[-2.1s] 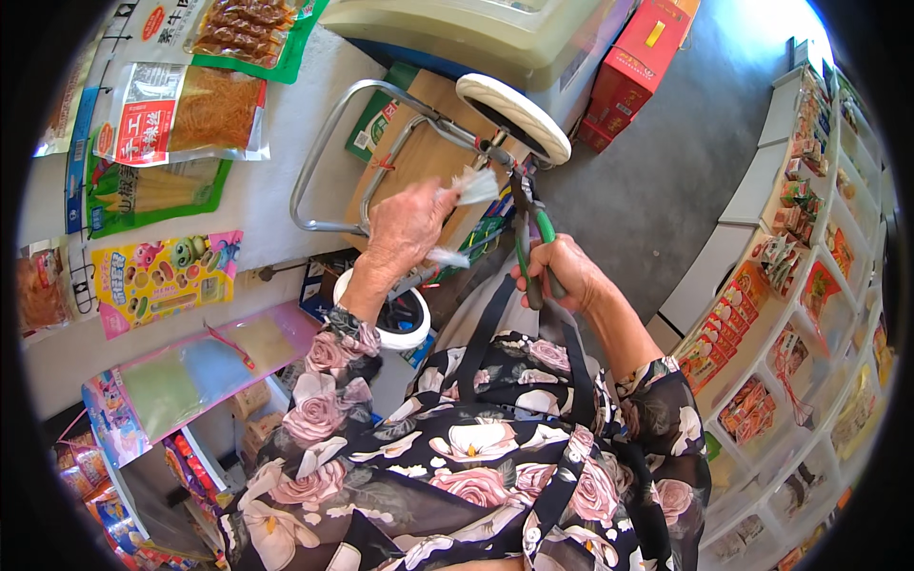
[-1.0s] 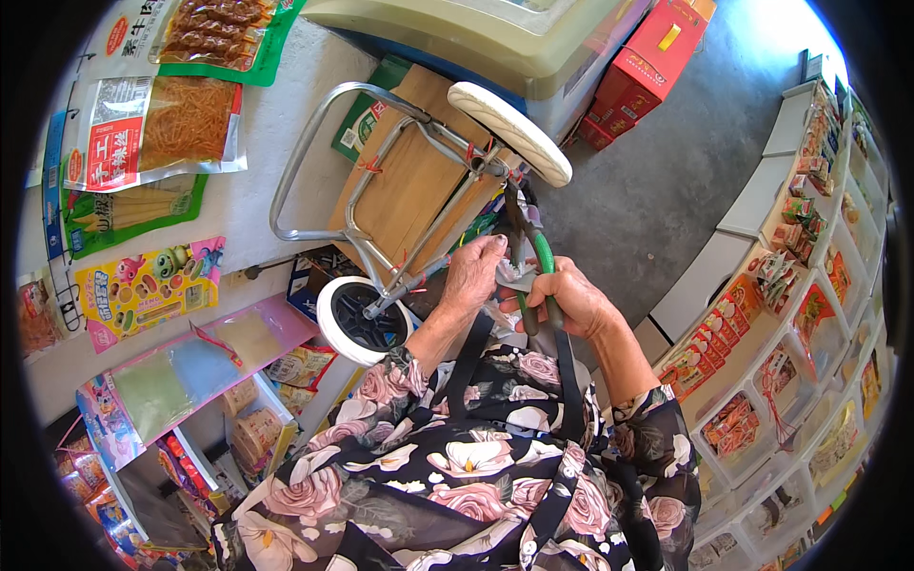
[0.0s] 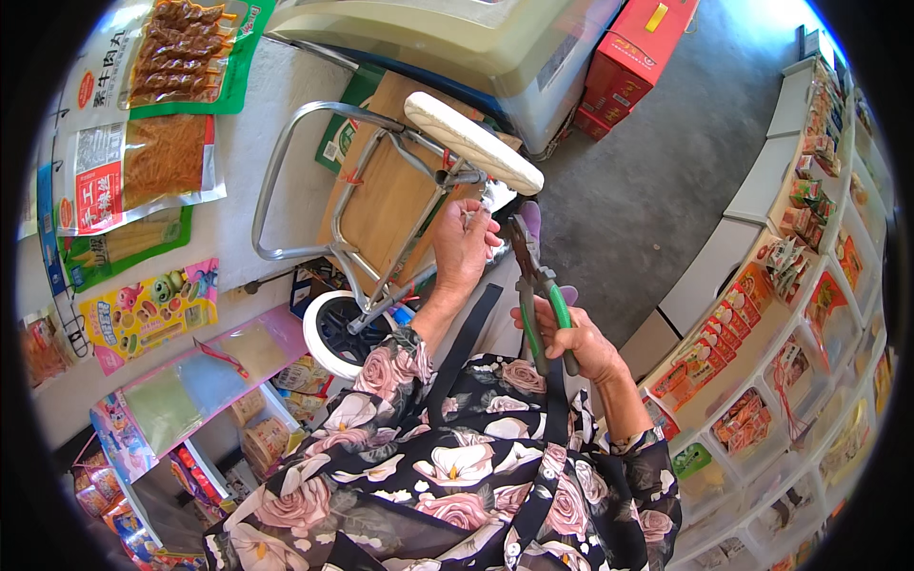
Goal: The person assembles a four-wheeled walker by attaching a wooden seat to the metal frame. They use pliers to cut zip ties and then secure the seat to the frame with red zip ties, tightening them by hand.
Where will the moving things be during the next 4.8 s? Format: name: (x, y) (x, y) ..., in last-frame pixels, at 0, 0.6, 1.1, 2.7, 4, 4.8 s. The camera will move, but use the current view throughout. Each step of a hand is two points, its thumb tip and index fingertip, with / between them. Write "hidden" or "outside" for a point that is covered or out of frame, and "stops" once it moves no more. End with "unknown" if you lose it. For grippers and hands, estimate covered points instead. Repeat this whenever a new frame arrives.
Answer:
green-handled pliers: (537, 283) (536, 262) (522, 251) (510, 247) (495, 233) (490, 231)
left hand: (486, 209)/(484, 207) (488, 210)/(484, 208) (484, 215)/(480, 212) (479, 213)/(474, 208) (509, 229)/(503, 228) (498, 192)/(497, 208)
right hand: (557, 348)/(524, 307) (548, 324)/(526, 296) (543, 316)/(517, 293) (504, 304)/(495, 286) (496, 290)/(495, 295) (482, 286)/(485, 284)

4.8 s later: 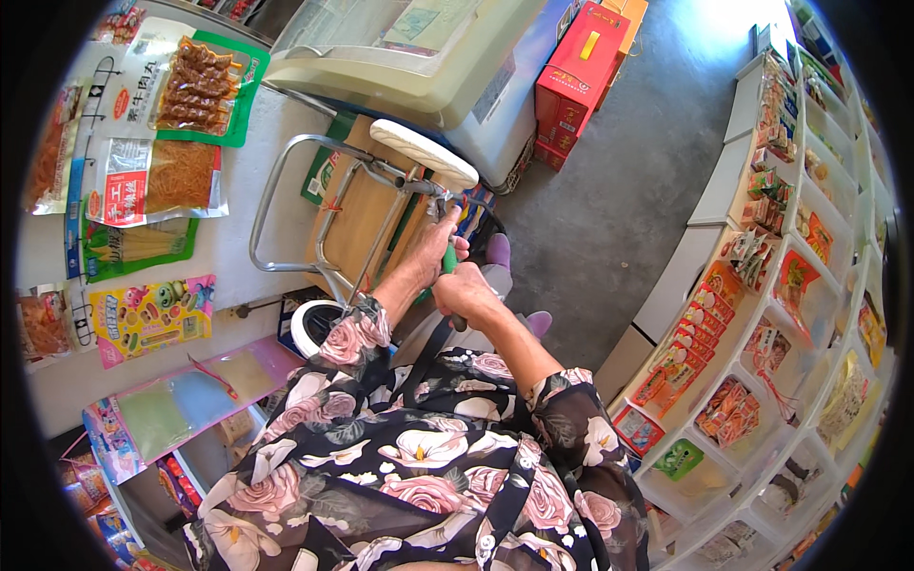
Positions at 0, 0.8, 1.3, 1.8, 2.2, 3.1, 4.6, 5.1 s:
green-handled pliers: (447, 246) (494, 284) (466, 278) (462, 272) (459, 262) (488, 272) (473, 264) (466, 257)
plastic bag of white zip ties: hidden (445, 268) (441, 252) (439, 249) (444, 248) (454, 245) (439, 217) (435, 220)
left hand: (454, 214)/(456, 229) (426, 268)/(435, 255) (443, 264)/(450, 268) (445, 254)/(454, 262) (446, 246)/(455, 262) (449, 262)/(448, 248) (439, 231)/(432, 243) (435, 230)/(429, 244)
right hand: (443, 293)/(447, 292) (492, 327)/(479, 316) (475, 334)/(452, 308) (471, 324)/(447, 304) (462, 315)/(451, 300) (493, 331)/(472, 293) (485, 316)/(480, 302) (478, 305)/(482, 296)

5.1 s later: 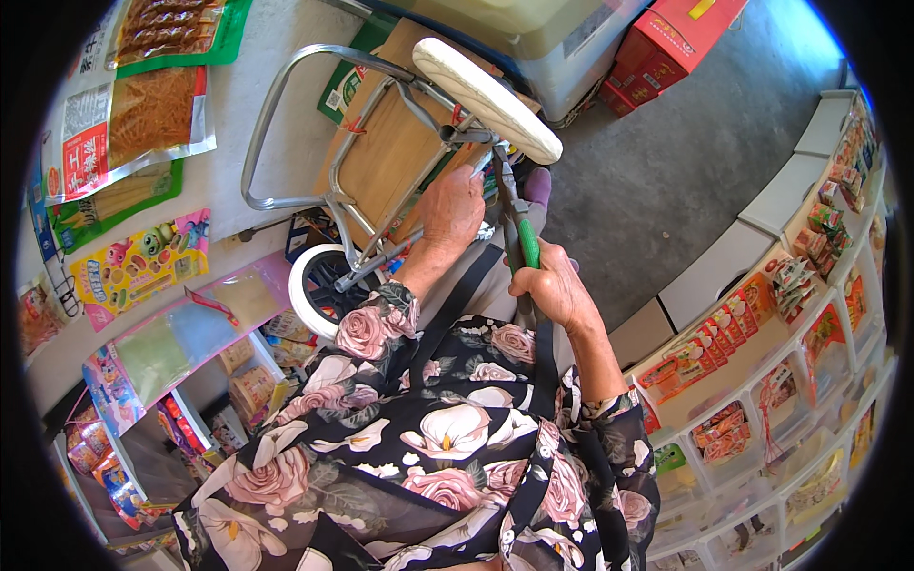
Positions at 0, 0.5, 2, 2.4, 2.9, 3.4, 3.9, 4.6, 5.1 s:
green-handled pliers: (514, 217) (516, 212) (519, 204) (518, 201) (524, 202) (540, 211) (536, 214) (534, 222) (523, 218)
plastic bag of white zip ties: (483, 163) (482, 166) (487, 186) stops
left hand: (481, 174)/(470, 187) (486, 178)/(474, 175) (483, 134)/(468, 117) (487, 134)/(472, 118) (493, 139)/(477, 122) (498, 141)/(483, 123) (495, 146)/(482, 123) (476, 153)/(470, 129) (464, 144)/(467, 123)
right hand: (519, 282)/(524, 267) (511, 268)/(522, 270) (517, 270)/(518, 276) (511, 279)/(510, 281) (523, 289)/(520, 287) (551, 278)/(535, 279) (550, 280)/(523, 274) (548, 282)/(509, 260) (539, 281)/(478, 243)

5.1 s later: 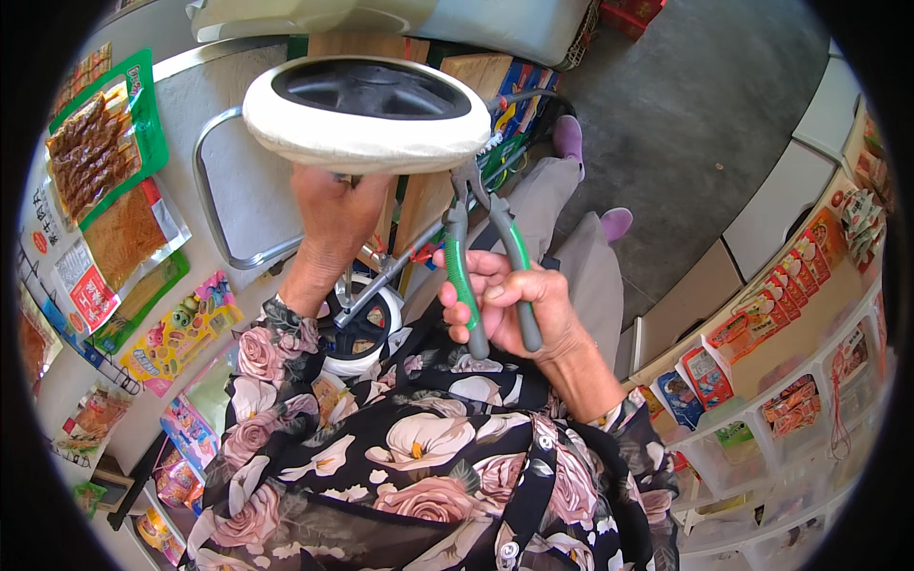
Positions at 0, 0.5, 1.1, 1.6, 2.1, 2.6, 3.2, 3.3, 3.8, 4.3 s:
green-handled pliers: (478, 217) (470, 224) (468, 222) (464, 212) (458, 210) (458, 197) (456, 200) (456, 201) (466, 198) (473, 191)
plastic bag of white zip ties: (442, 183) (442, 183) (442, 183) (442, 183) (440, 142) (441, 138) (421, 156) (421, 156) (421, 156) hidden
metal walker frame with white wheels: (340, 207) (351, 215) (351, 199) (345, 183) (345, 183) (345, 183) (340, 184) (342, 183) (343, 187) (332, 179)
left hand: (385, 155)/(379, 132) (396, 161)/(389, 136) (398, 155)/(380, 131) (398, 217)/(404, 212) (477, 157)/(484, 170) (470, 137)/(477, 161) (389, 146)/(356, 123) (390, 145)/(359, 124) (388, 140)/(365, 123) (399, 166)/(364, 143)
right hand: (505, 293)/(437, 257) (496, 300)/(420, 243) (509, 282)/(426, 234) (499, 257)/(423, 237) (480, 231)/(444, 252) (456, 261)/(496, 233) (465, 269)/(495, 261) (469, 270)/(498, 270) (481, 276)/(501, 280) (490, 239)/(502, 245)

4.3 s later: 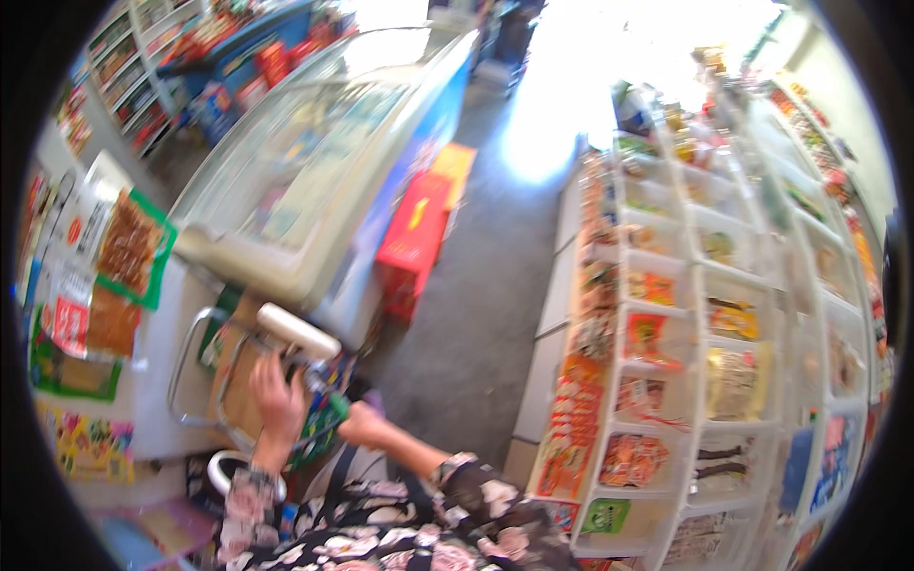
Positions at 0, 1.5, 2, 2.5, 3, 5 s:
green-handled pliers: (334, 401) (459, 448) (454, 443) (432, 427) (434, 431) (362, 417)
plastic bag of white zip ties: hidden (342, 399) (370, 447) hidden hidden hidden
left hand: (297, 381)/(284, 362) (335, 393)/(336, 390) (352, 443)/(351, 443) (344, 459)/(341, 463) (350, 467)/(346, 468) (321, 388)/(295, 371)
right hand: (346, 427)/(353, 433) (465, 485)/(457, 469) (463, 482)/(453, 469) (435, 458)/(428, 450) (425, 465)/(416, 445) (364, 434)/(367, 405)

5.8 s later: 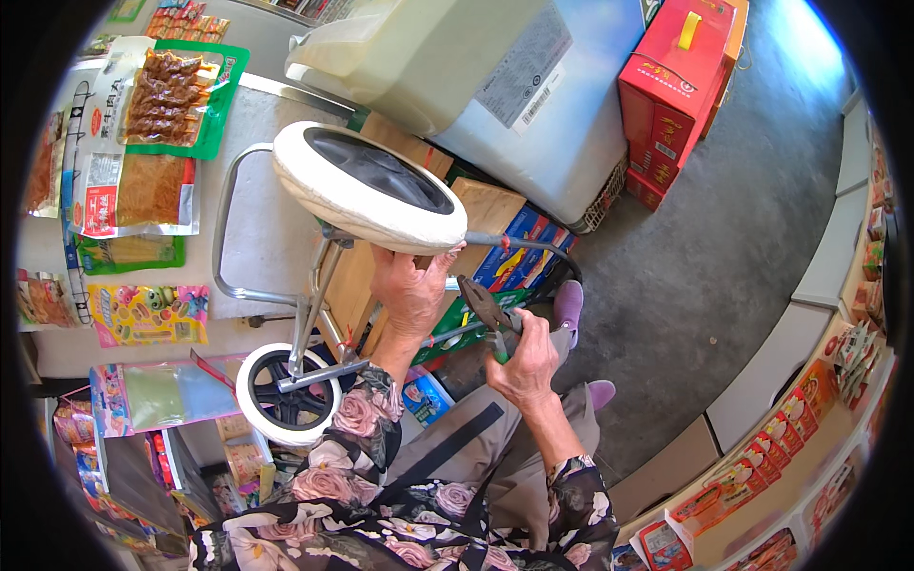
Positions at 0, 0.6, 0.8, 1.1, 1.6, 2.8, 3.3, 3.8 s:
green-handled pliers: (501, 328) (499, 314) (498, 316) (495, 319) (496, 327) (506, 334) (505, 311) (513, 312)
metal walker frame with white wheels: (326, 271) (332, 273) (333, 274) (332, 277) (334, 281) (364, 279) (377, 285) (362, 276)
right hand: (497, 348)/(520, 309) (495, 335)/(513, 292) (490, 341)/(510, 296) (488, 348)/(508, 300) (491, 360)/(510, 310) (502, 373)/(514, 334) (511, 356)/(534, 342) (514, 355)/(537, 342)

